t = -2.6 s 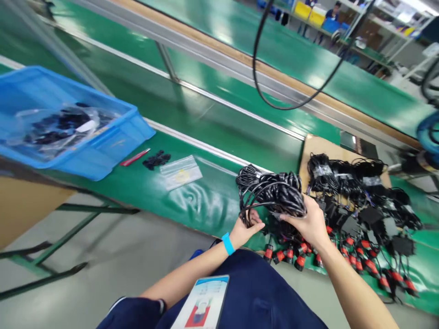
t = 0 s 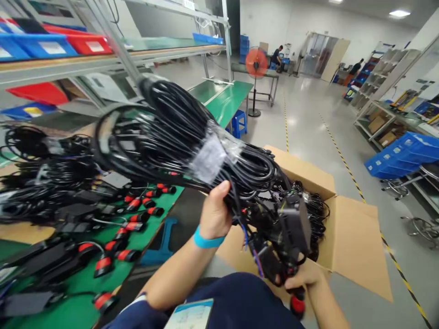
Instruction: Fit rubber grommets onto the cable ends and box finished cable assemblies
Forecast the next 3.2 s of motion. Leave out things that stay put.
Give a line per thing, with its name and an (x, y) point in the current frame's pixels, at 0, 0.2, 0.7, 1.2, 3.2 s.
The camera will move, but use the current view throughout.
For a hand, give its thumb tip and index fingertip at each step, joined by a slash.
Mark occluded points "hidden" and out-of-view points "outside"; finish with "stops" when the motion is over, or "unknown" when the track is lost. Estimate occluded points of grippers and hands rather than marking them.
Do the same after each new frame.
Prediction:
bunch of black cable assemblies with red connectors: (237, 178) (276, 198) (275, 212) (271, 214) hidden
bunch of black cable assemblies with red connectors: (41, 270) (41, 270) (41, 270) (41, 270) outside
left hand: (237, 180)/(242, 175) (259, 186)/(259, 183) (258, 196)/(261, 197) unknown
right hand: (298, 284)/(283, 268) (330, 268)/(316, 255) (316, 229)/(312, 225) (310, 238)/(309, 230) outside

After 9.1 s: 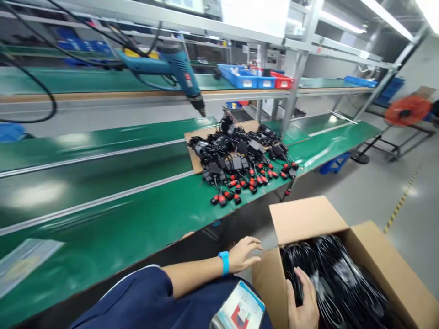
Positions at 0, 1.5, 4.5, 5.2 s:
bunch of black cable assemblies with red connectors: (232, 157) (235, 150) outside outside
left hand: (261, 262)/(264, 253) (228, 126)/(223, 129) (311, 263)/(306, 268) (325, 279)/(334, 267)
right hand: (290, 285)/(295, 271) (230, 127)/(234, 124) outside outside

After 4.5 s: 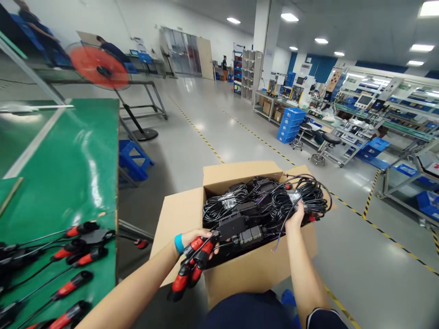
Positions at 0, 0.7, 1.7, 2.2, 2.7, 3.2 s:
left hand: (212, 236)/(217, 239) (227, 221)/(223, 209) (224, 258)/(220, 236) (197, 296)/(190, 282) unknown
right hand: (300, 194)/(292, 192) (297, 207)/(295, 208) (268, 232)/(271, 216) (233, 226)/(231, 208) outside unknown

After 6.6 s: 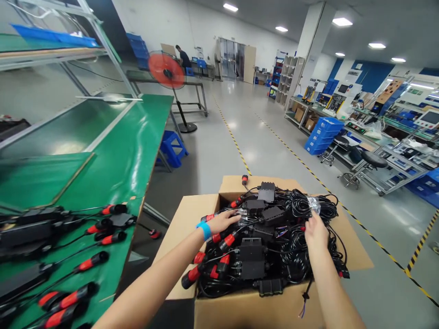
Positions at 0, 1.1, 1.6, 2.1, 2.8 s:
bunch of black cable assemblies with red connectors: (271, 215) (274, 206) (274, 206) hidden hidden
left hand: (242, 216)/(241, 215) (236, 220)/(234, 202) outside outside unknown
right hand: (315, 206)/(315, 205) (297, 192)/(298, 189) unknown

